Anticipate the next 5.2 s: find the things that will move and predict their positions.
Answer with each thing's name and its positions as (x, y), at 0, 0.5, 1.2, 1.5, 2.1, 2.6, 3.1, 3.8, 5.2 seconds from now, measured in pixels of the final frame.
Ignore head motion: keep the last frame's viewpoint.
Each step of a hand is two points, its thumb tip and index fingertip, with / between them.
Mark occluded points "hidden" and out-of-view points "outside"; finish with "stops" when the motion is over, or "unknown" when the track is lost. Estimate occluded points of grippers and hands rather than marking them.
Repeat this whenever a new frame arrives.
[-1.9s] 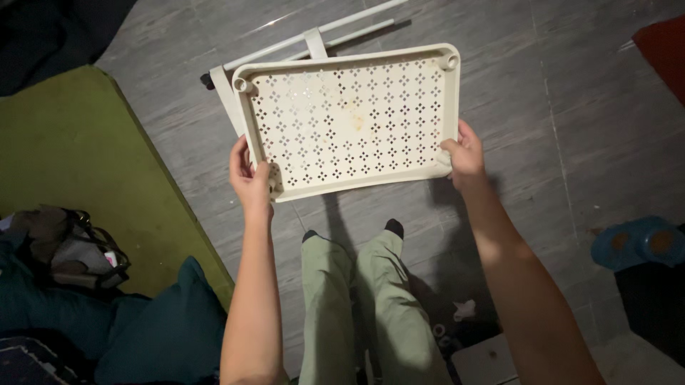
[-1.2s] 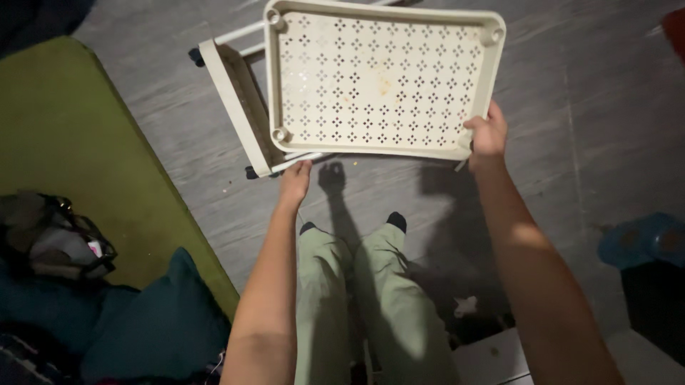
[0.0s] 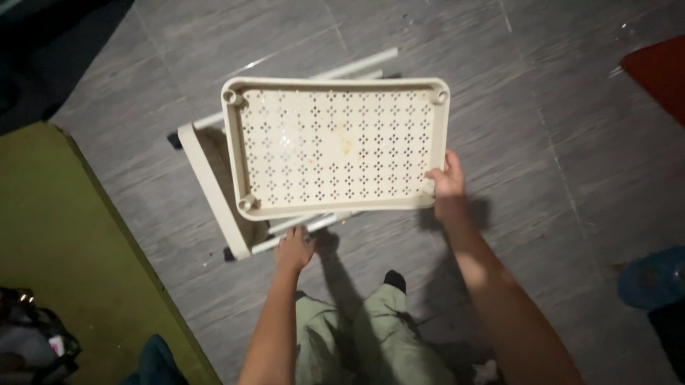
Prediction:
cream perforated plastic tray: (337, 147) (336, 145) (337, 153) (332, 160) (333, 186) (329, 176) (329, 185) (344, 191) (429, 161)
left hand: (315, 241)/(300, 224) (313, 257)/(305, 250) (227, 187)/(252, 185) (254, 185)/(252, 187) (224, 185)/(242, 176) (214, 170)/(228, 169) (223, 174)/(230, 174) (237, 173)/(246, 170) (355, 143)/(354, 128)
right hand: (429, 172)/(432, 148) (429, 168)/(431, 145) (431, 174)/(431, 152) (425, 175)/(429, 152) (420, 170)/(409, 162) (444, 152)/(413, 157) (415, 172)/(416, 175) (444, 154)/(427, 167) (496, 203)/(502, 184)

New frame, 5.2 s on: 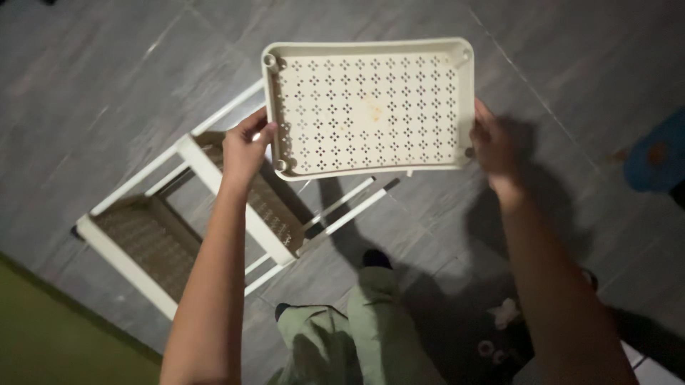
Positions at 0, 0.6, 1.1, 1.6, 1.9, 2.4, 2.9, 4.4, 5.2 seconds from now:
cream perforated plastic tray: (369, 109) (381, 106) (378, 110) (377, 113) (376, 113) (375, 115) (379, 114) (407, 113) (407, 113)
left hand: (273, 126)/(266, 108) (299, 112)/(295, 95) (301, 115)/(301, 98) (299, 117)/(298, 99) (297, 117)/(294, 99) (302, 120)/(299, 98) (320, 133)/(306, 88) (231, 173)/(181, 121) (179, 268)/(106, 235)
right hand: (472, 125)/(472, 98) (460, 141)/(466, 116) (447, 145)/(458, 123) (443, 143)/(455, 124) (443, 147)/(453, 128) (439, 144)/(453, 122) (438, 145)/(451, 121) (333, 145)/(339, 97) (256, 207)/(237, 159)

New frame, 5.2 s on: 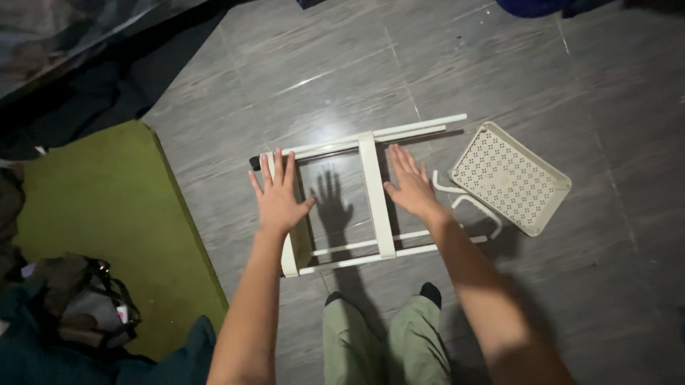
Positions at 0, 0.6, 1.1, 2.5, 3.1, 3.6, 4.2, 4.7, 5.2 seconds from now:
cream two-tier plastic cart: (362, 198) (362, 198) (362, 198) (333, 182) (323, 180) (323, 184) (324, 183) (318, 178) (319, 177)
white straight plastic tube: (433, 247) (433, 247) (433, 247) (415, 238) (407, 239) (401, 250) (402, 259) (403, 240) (406, 240)
left hand: (314, 200)/(290, 152) (369, 269)/(351, 239) (375, 274)/(365, 257) (346, 225)/(339, 241) (326, 223)/(323, 239) (318, 227)/(316, 244) (315, 229)/(314, 248) (335, 228)/(321, 225) (332, 234)/(321, 226)
right hand: (385, 185)/(393, 145) (390, 222)/(394, 187) (401, 246)/(409, 216) (362, 248)/(375, 241) (341, 248)/(360, 248) (331, 254)/(351, 256) (323, 252)/(348, 257) (353, 250)/(350, 241) (346, 253)/(352, 252)

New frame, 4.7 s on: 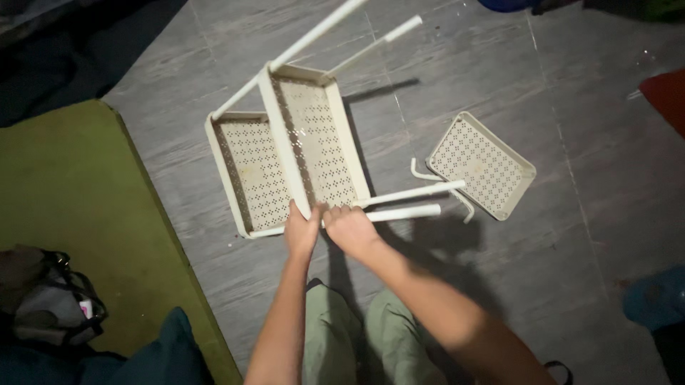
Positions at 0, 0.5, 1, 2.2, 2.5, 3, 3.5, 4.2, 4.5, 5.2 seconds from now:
cream two-tier plastic cart: (302, 150) (302, 149) (296, 150) (282, 184) (277, 193) (277, 193) (265, 221) (290, 200) stops
white straight plastic tube: (385, 215) (388, 216) (386, 213) (356, 202) (336, 193) (312, 199) (333, 169) (345, 140) (319, 180) (313, 191)
left hand: (317, 204)/(301, 201) (313, 211)/(301, 203) (308, 203)/(297, 195) (296, 246)/(291, 241) (275, 248)/(248, 250) (279, 233)/(235, 207) (343, 251)/(350, 285) (340, 156)/(336, 150) (312, 198)/(317, 189) (267, 214)/(272, 210)
right hand: (335, 226)/(332, 217) (328, 229)/(334, 229) (344, 221)/(343, 218) (334, 187)/(335, 172) (324, 202)/(329, 183) (309, 213)/(304, 192) (332, 176)/(331, 158) (346, 152)/(337, 128) (321, 182)/(321, 168) (324, 190)/(323, 174)

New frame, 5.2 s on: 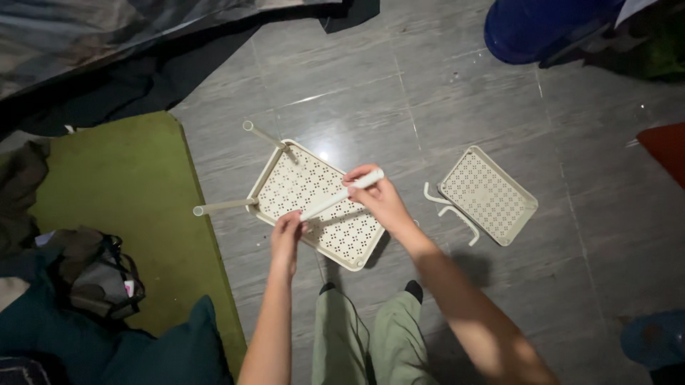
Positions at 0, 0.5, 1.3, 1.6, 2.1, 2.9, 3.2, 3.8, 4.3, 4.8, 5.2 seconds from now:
white straight plastic tube: (340, 195) (312, 205) (443, 217) (550, 171) (517, 192) (512, 217) (498, 217) (481, 218) (477, 218) (478, 214) (499, 202)
left hand: (296, 215)/(300, 213) (251, 206)/(247, 209) (325, 190)/(331, 185) (353, 184)/(361, 183) (528, 208)/(520, 196) (461, 194)/(468, 191) (446, 195)/(450, 194) (435, 200)/(436, 198) (435, 201)/(434, 198) (433, 204)/(445, 189) (428, 222)/(443, 197)
right hand: (352, 190)/(353, 177) (369, 206)/(366, 201) (505, 274)/(497, 265) (559, 235)/(543, 225) (539, 236)/(538, 227) (520, 242)/(523, 233) (508, 240)/(511, 232) (495, 244)/(498, 236) (491, 244)/(492, 236) (489, 244)/(491, 231) (486, 245)/(500, 225)

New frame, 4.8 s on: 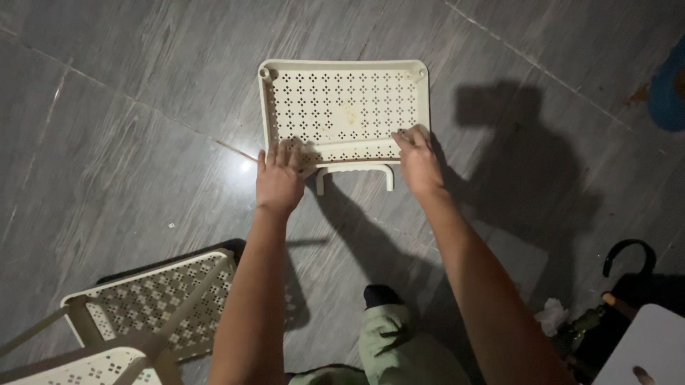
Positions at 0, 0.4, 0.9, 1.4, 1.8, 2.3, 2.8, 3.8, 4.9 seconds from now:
cream two-tier plastic cart: (123, 344) (123, 344) (123, 344) (123, 344) (123, 344) (165, 359) outside (157, 377) (184, 330)
white straight plastic tube: (348, 145) (360, 106) stops
left hand: (299, 171)/(296, 140) (309, 199)/(298, 157) (289, 237)/(252, 186) outside outside outside outside outside outside
right hand: (404, 149)/(394, 133) (395, 163)/(388, 129) (300, 200)/(266, 159) (152, 372)/(103, 346) (250, 346)/(251, 315) (256, 297)/(263, 285) (201, 293)/(198, 287) (211, 294)/(209, 279) outside

